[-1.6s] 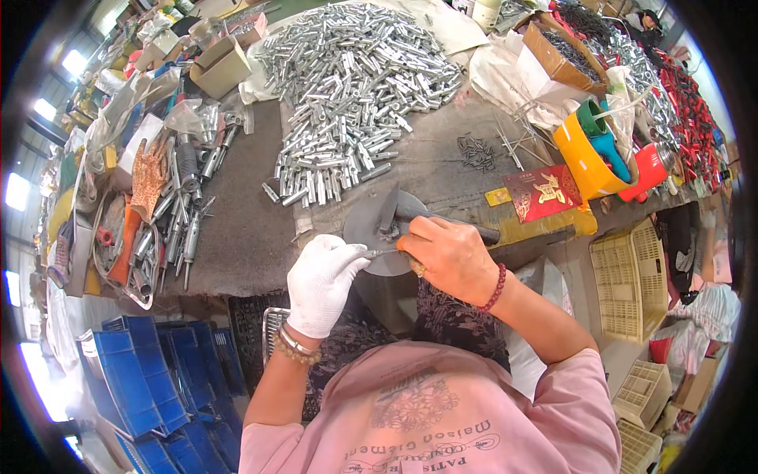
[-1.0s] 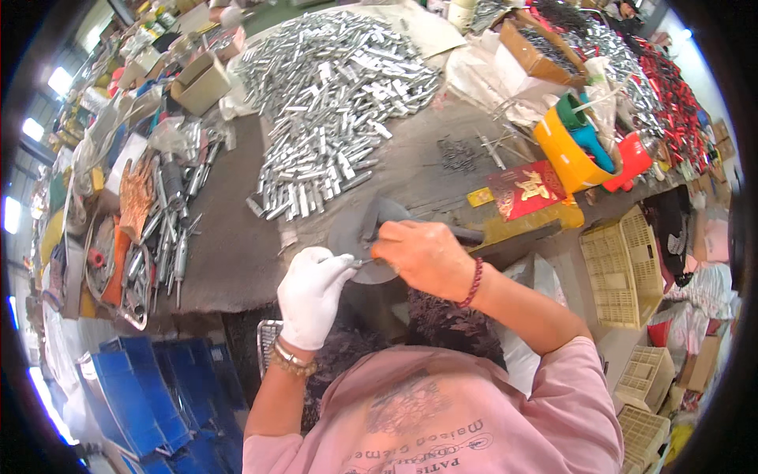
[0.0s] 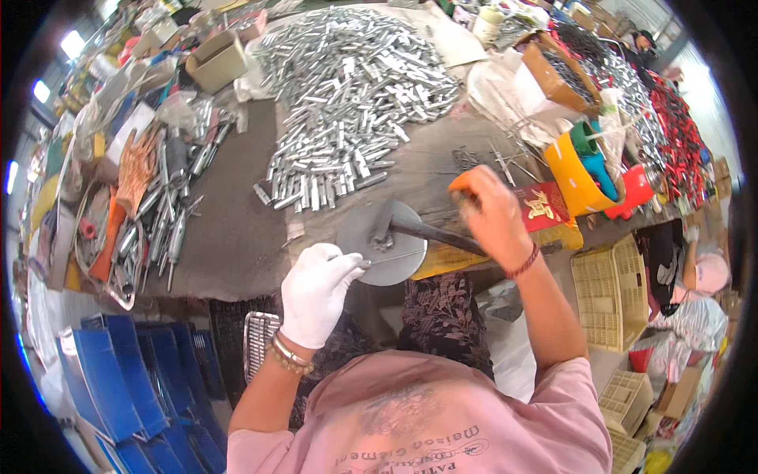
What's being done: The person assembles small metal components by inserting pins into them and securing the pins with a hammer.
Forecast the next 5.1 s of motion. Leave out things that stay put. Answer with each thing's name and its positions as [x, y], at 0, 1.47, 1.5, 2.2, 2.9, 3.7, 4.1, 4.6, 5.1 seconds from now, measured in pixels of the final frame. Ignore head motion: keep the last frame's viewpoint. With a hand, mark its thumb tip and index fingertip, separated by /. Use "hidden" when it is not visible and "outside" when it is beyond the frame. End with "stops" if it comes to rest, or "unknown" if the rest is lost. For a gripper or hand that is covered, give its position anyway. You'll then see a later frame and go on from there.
dark metal hammer: [420, 230] [420, 230] [420, 230] [406, 246] [407, 243] [418, 225] [418, 225] [416, 217] [409, 238]
thin metal rod: [394, 258] [370, 264] [371, 264] [391, 258] [391, 258] [401, 262] stops
small dark pin: [451, 192] [366, 261] [367, 261] hidden hidden hidden hidden hidden hidden
left hand: [354, 273]/[356, 259] [359, 274]/[359, 260] [358, 273]/[358, 259] [356, 273]/[357, 258] [356, 275]/[356, 261] [359, 269]/[378, 251] [359, 269]/[380, 251] [359, 273]/[361, 259] [356, 272]/[357, 259]
right hand: [457, 199]/[456, 190] [386, 261]/[378, 255] [386, 261]/[377, 256] [446, 268]/[414, 236] [437, 271]/[413, 235] [430, 265]/[420, 260] [426, 266]/[419, 260] [453, 240]/[432, 210] [448, 262]/[420, 232]

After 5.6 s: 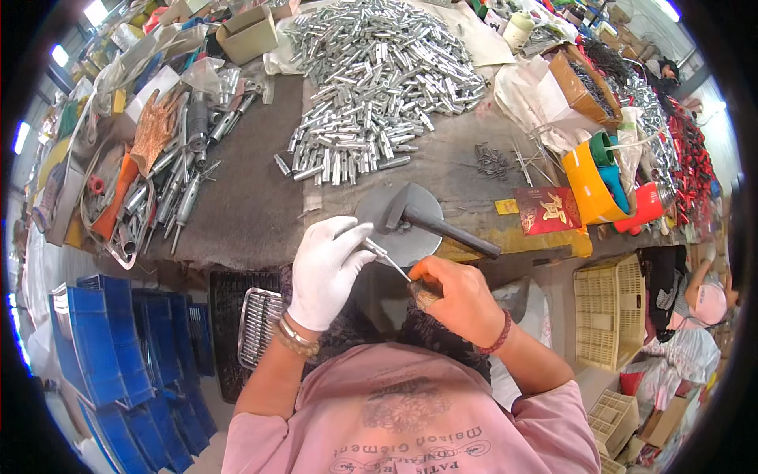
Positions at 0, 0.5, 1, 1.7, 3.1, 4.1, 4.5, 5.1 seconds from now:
silver metal sleeve: [374, 248] [362, 255] [257, 310] [263, 304] hidden hidden hidden hidden
thin metal rod: [398, 269] [380, 290] hidden hidden hidden hidden hidden hidden
silver metal sleeve: hidden hidden hidden hidden [345, 209] [373, 239] [377, 247] [374, 248]
thin metal rod: hidden hidden hidden hidden [514, 153] [401, 245] stops
left hand: [361, 247]/[366, 225] [366, 269]/[347, 235] [260, 311]/[241, 305] [271, 301]/[253, 299] [337, 211]/[340, 191] [367, 248]/[366, 236] [366, 256]/[366, 242] [366, 256]/[366, 245]
right hand: [420, 290]/[422, 274] [395, 324]/[386, 306] [434, 256]/[418, 235] [439, 250]/[426, 238] [520, 175]/[521, 157] [428, 256]/[417, 245] [419, 259]/[405, 248] [430, 245]/[415, 232]

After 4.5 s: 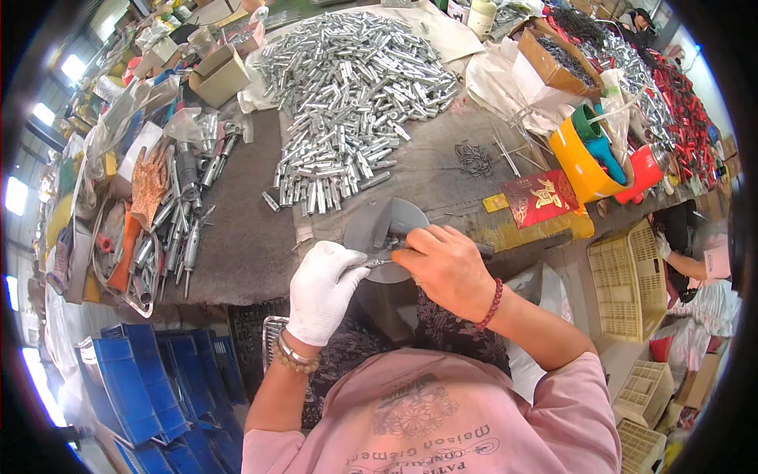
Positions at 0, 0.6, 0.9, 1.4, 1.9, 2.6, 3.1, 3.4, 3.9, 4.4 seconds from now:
dark metal hammer: [404, 228] [404, 228] [404, 228] [404, 228] [404, 228] [404, 228] [408, 250] [402, 243] [419, 232] [419, 232]
thin metal rod: [387, 261] [391, 259] [398, 258] [403, 256] [387, 260] [399, 258] [398, 261] [397, 255] [395, 281] [384, 304]
small dark pin: hidden hidden [451, 209] [395, 227] [378, 257] hidden hidden hidden hidden hidden
left hand: [363, 273]/[360, 260] [364, 273]/[361, 263] [362, 273]/[360, 264] [367, 273]/[365, 260] [371, 271]/[368, 262] [372, 272]/[368, 260] [369, 272]/[367, 259] [366, 273]/[364, 259] [358, 265]/[356, 242] [371, 288]/[343, 254]
right hand: [414, 268]/[398, 260] [422, 253]/[404, 243] [466, 217]/[457, 205] [421, 232]/[404, 222] [399, 258]/[374, 229] [408, 264]/[378, 236] [454, 273]/[414, 248] [448, 266]/[411, 235] [421, 302]/[418, 284] [400, 336]/[390, 312]

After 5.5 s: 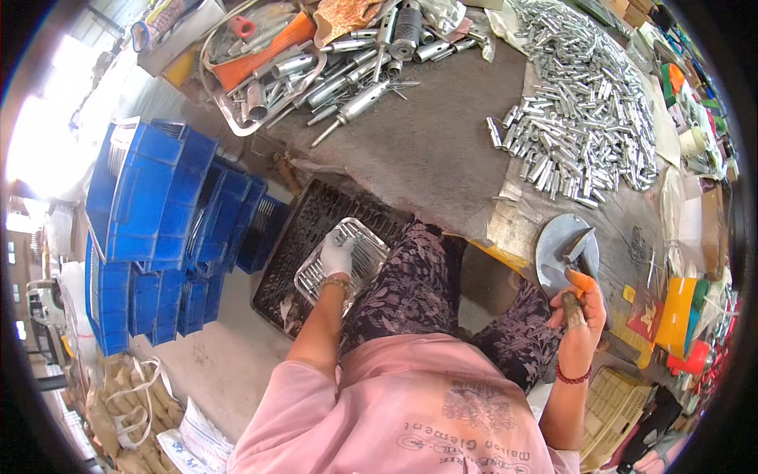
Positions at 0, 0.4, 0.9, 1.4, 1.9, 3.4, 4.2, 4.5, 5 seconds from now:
silver metal sleeve: hidden hidden [496, 147] [525, 236] [514, 249] [526, 260] [514, 258] [517, 258] [521, 263]
thin metal rod: hidden hidden hidden [629, 239] [620, 236] [545, 272] [534, 270] [536, 269] [542, 274]
left hand: [349, 238]/[337, 231] [317, 175]/[320, 171] [501, 167]/[503, 137] [520, 230]/[526, 218] [507, 258]/[514, 243] [511, 259]/[522, 250] [501, 262]/[510, 252] [504, 260]/[514, 250] [513, 268]/[520, 259]
right hand: [566, 297]/[568, 271] [534, 298]/[537, 274] [566, 316]/[573, 289] [628, 255]/[635, 244] [619, 267]/[623, 246] [561, 290]/[562, 284] [608, 269]/[612, 264] [615, 265]/[624, 262] [609, 268]/[617, 263]

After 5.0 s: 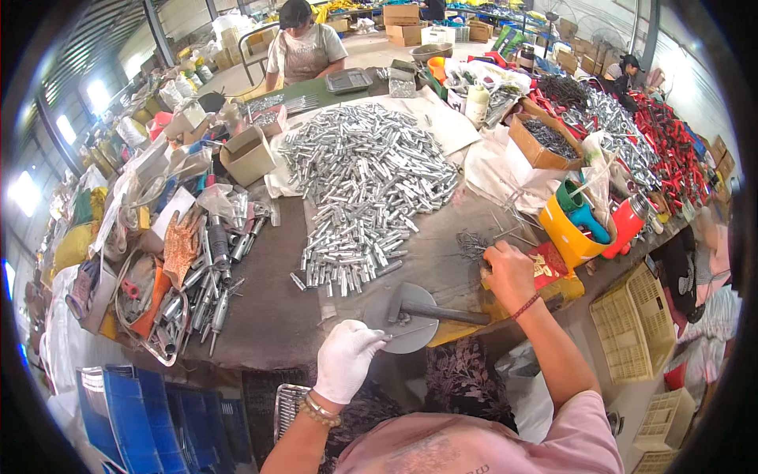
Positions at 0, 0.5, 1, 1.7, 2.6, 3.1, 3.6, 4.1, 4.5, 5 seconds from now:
dark metal hammer: [429, 312] [429, 312] [429, 312] [429, 312] [429, 312] [414, 304] [406, 319] [399, 327] [417, 300] [413, 304]
thin metal rod: [409, 332] [411, 329] [411, 333] [398, 335] [404, 333] [407, 332] [409, 329] [424, 323] [412, 326] [407, 328]
small dark pin: hidden [486, 254] [484, 250] [390, 331] hidden hidden hidden hidden hidden hidden
right hand: [486, 269]/[489, 260] [487, 265]/[489, 255] [488, 260]/[490, 248] [402, 330]/[381, 300] [389, 341]/[368, 320] [430, 320]/[417, 296] [447, 333]/[418, 309] [436, 353]/[406, 327] [445, 329]/[422, 297] [442, 331]/[417, 301]

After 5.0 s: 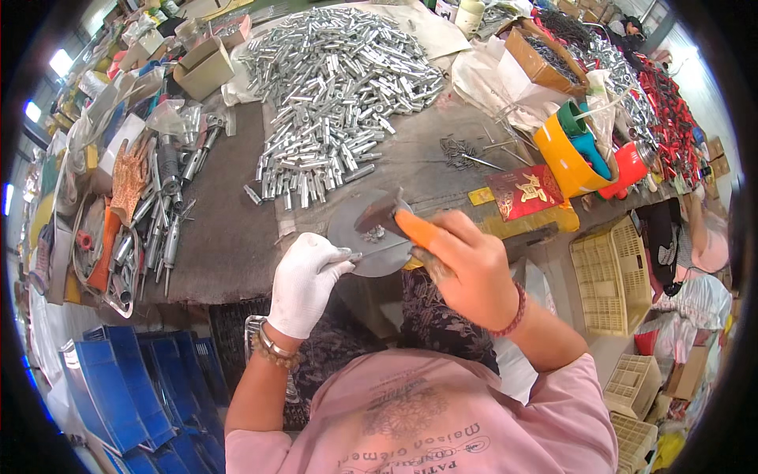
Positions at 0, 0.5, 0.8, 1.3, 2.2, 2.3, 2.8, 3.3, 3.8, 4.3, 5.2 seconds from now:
dark metal hammer: [393, 217] [376, 203] [406, 208] stops
silver metal sleeve: [354, 257] [333, 257] [344, 252] [352, 255] [255, 336] [259, 344] [264, 328] hidden hidden hidden hidden
thin metal rod: [384, 248] [360, 248] [365, 254] [374, 282] hidden hidden hidden hidden hidden hidden hidden
silver metal sleeve: hidden hidden hidden hidden hidden hidden hidden hidden hidden [305, 255] [330, 269]
left hand: [350, 268]/[344, 256] [322, 265]/[321, 255] [336, 252]/[333, 250] [332, 266]/[322, 233] [262, 332]/[244, 325] [269, 346]/[255, 343] [273, 328]/[259, 330] [191, 282]/[190, 276] [268, 207]/[263, 179] [298, 242]/[301, 222] [324, 269]/[324, 255]
right hand: [428, 255]/[399, 213] [389, 220]/[375, 198] [380, 264]/[385, 248] [386, 304]/[379, 278] [423, 249]/[405, 225] [425, 245]/[407, 223] [428, 247]/[414, 229] [406, 267]/[390, 250] [456, 183]/[456, 168] [456, 169]/[459, 157] [359, 271]/[361, 265]

